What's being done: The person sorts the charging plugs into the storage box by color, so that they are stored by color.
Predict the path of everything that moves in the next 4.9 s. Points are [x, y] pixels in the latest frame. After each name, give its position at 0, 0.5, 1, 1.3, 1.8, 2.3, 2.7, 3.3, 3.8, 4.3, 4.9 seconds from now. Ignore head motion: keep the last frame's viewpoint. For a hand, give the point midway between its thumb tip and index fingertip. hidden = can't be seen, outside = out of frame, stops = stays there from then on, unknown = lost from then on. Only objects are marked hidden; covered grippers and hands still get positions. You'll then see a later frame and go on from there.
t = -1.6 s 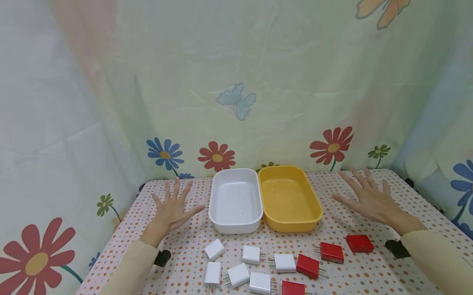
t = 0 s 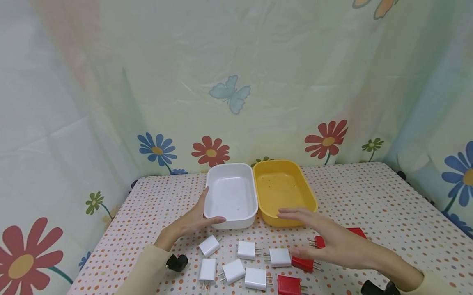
white charging plug: [256, 279] [256, 279] [256, 279] [255, 277] [255, 277] [257, 266] [252, 209] [239, 200] [237, 212] stops
right hand: [293, 231] [271, 246] [256, 271] [258, 279] [259, 281] [260, 268] [258, 212] [245, 201] [245, 213] [247, 211] [245, 208]

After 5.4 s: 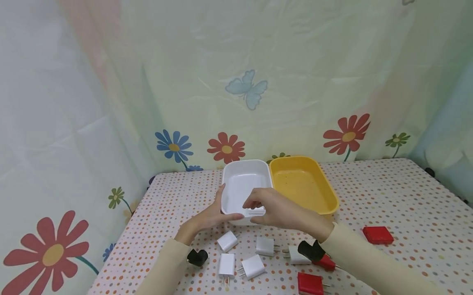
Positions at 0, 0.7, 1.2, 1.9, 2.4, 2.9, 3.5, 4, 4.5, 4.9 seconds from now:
white charging plug: [298, 255] [298, 255] [299, 254] [292, 240] [263, 189] [243, 195] [235, 206] stops
right hand: [259, 216] [298, 257] [302, 257] [293, 241] [268, 192] [251, 196] [244, 210] [246, 208] [251, 207] [264, 243]

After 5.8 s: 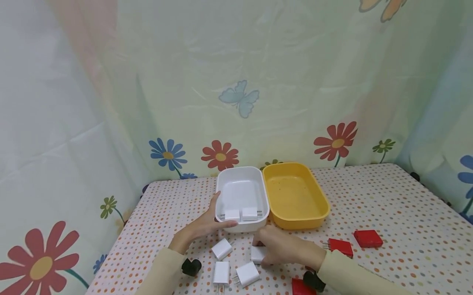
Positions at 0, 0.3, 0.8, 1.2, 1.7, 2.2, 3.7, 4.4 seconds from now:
white charging plug: [259, 254] [259, 254] [258, 220] [255, 191] [244, 195] [246, 201] hidden [249, 203]
right hand: [266, 256] [267, 258] [266, 224] [263, 193] [253, 196] [256, 199] [244, 211] [252, 276]

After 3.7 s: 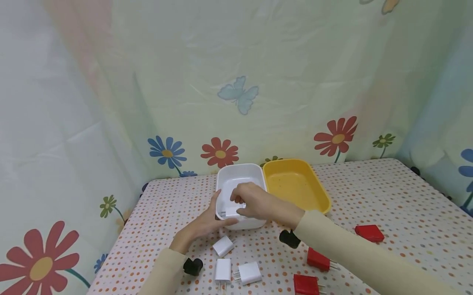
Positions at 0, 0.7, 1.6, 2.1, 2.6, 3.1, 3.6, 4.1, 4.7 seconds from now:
white charging plug: [250, 273] [248, 272] [249, 273] [250, 262] [249, 196] [234, 188] [232, 196] [230, 196] [230, 201]
right hand: [245, 208] [254, 272] [256, 276] [255, 266] [255, 198] [243, 190] [243, 195] [239, 193] [243, 197]

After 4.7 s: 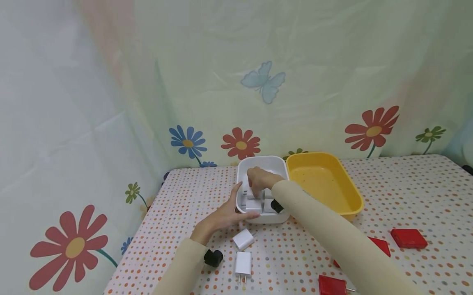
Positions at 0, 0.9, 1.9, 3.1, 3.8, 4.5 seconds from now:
white charging plug: [243, 263] [243, 263] [242, 265] [256, 245] [260, 171] [255, 180]
right hand: [264, 191] [251, 201] [253, 272] [265, 251] [269, 173] [265, 178]

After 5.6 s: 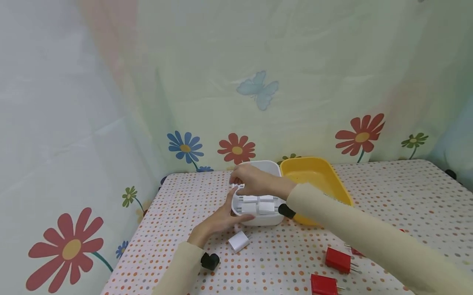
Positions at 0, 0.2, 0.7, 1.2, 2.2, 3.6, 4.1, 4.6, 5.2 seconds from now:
white charging plug: [239, 241] [239, 241] [239, 245] [238, 248] [252, 253] [266, 186] stops
right hand: [244, 191] [237, 214] [247, 250] [247, 251] [262, 257] [274, 182] [269, 182] [267, 180] [290, 236]

